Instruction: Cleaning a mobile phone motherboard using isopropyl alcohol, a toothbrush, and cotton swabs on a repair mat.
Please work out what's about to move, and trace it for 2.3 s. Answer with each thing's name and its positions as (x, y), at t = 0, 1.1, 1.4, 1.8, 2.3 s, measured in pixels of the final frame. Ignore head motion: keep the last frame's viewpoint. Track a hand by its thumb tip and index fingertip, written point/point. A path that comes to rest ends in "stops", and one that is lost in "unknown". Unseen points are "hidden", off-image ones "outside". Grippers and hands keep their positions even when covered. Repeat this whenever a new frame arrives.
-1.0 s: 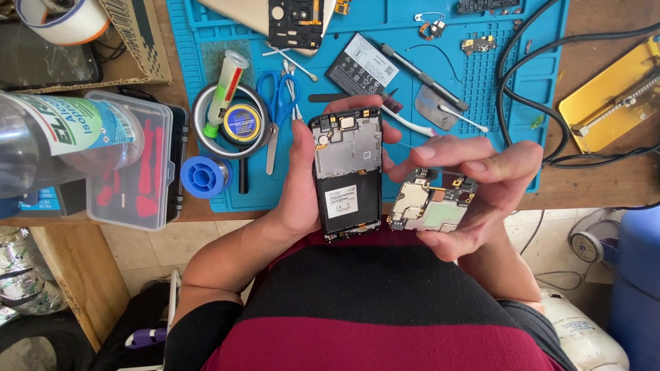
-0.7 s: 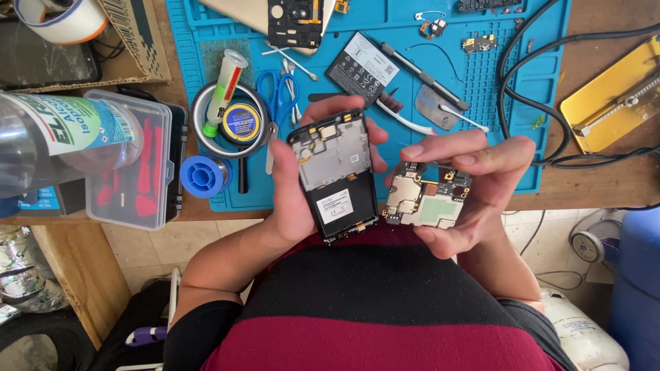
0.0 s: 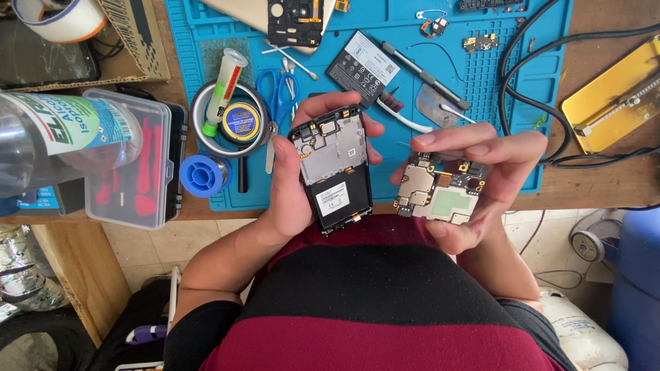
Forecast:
opened black phone chassis: (334, 170) (346, 170) (347, 170) (350, 170) (352, 171)
left hand: (280, 144)/(354, 103) (299, 141)/(368, 104) (301, 140)/(371, 105) (301, 138)/(374, 107) (304, 136)/(376, 109)
right hand: (430, 224)/(483, 160) (429, 217)/(493, 167) (426, 216)/(499, 165) (425, 224)/(491, 167) (420, 227)/(480, 168)

